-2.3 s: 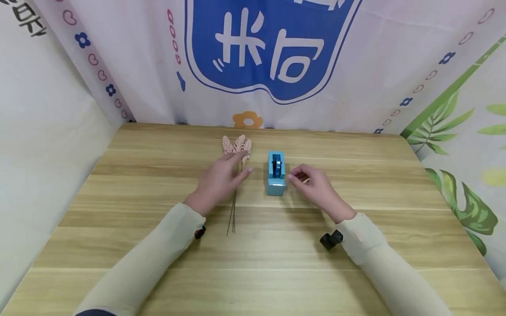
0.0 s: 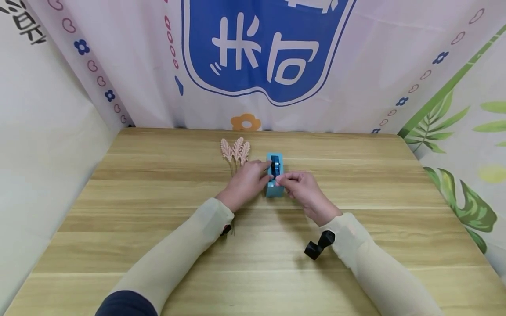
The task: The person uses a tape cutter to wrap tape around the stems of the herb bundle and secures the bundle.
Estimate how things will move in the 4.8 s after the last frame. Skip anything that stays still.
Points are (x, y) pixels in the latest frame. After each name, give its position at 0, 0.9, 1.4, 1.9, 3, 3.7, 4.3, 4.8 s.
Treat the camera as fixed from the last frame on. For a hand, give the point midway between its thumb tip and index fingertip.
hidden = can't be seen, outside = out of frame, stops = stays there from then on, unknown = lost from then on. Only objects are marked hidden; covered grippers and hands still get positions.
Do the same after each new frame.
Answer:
right hand: (269, 179) (271, 186) (270, 193) (270, 197) (271, 207) (271, 216) (272, 223) (272, 229)

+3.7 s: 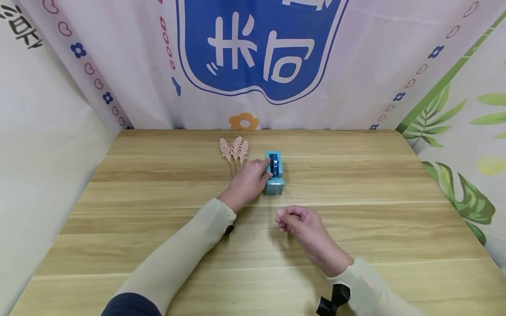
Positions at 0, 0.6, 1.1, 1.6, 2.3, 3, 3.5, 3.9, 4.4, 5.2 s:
pink herb bundle with thin stems: (235, 154) (235, 154) (235, 154) (235, 154) (236, 155) (238, 155) (244, 156) (245, 160) (236, 169) (247, 213)
left hand: (265, 167) (265, 167) (266, 167) (264, 167) (227, 191) (221, 185) (216, 175) (210, 179) (193, 190) (189, 224)
right hand: (270, 214) (271, 221) (271, 227) (271, 232) (273, 232) (273, 232) (273, 233) (272, 232) (273, 232) (275, 227)

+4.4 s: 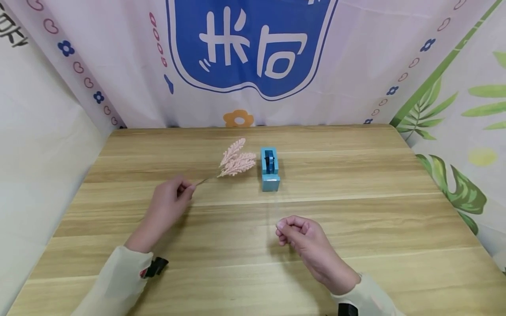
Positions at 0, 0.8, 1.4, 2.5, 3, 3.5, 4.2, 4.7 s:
pink herb bundle with thin stems: (231, 167) (243, 210) (265, 211) (325, 207) stops
left hand: (188, 189) (185, 223) (210, 218) (263, 212) (266, 215) (265, 217) (267, 213) (270, 213)
right hand: (270, 228) (271, 224) (271, 220) (270, 223) (270, 223) (269, 223) (268, 219) (270, 217)

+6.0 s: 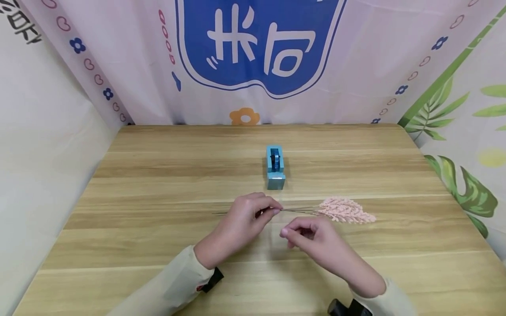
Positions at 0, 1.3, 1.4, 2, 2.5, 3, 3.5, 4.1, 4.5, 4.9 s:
pink herb bundle with thin stems: (332, 210) (341, 211) (341, 211) (343, 212) (344, 213) (343, 211) stops
right hand: (274, 235) (277, 210) stops

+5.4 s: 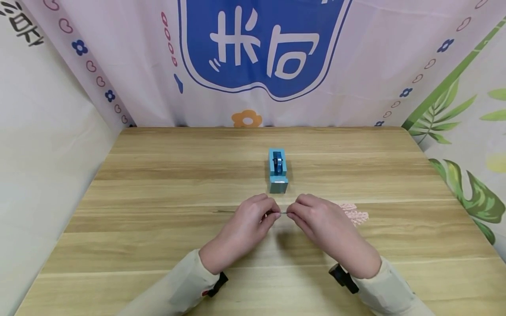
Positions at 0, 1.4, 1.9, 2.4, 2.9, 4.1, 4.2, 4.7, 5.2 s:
pink herb bundle with thin stems: (349, 213) (347, 213) (346, 212) (344, 206) (344, 208) (338, 199) (338, 198) (343, 205) (341, 206)

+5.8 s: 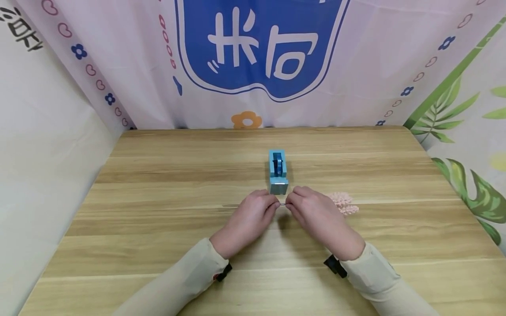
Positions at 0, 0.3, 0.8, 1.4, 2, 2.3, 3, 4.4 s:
pink herb bundle with thin stems: (338, 203) (335, 198) (337, 201) (336, 201) (333, 194) (334, 197) (337, 200) (331, 188)
left hand: (272, 207) (272, 205) (273, 203) (273, 203) (272, 201) (272, 200) (273, 198) (271, 194)
right hand: (280, 207) (280, 206) (278, 204) (278, 202) (278, 200) (277, 201) (277, 199) (276, 193)

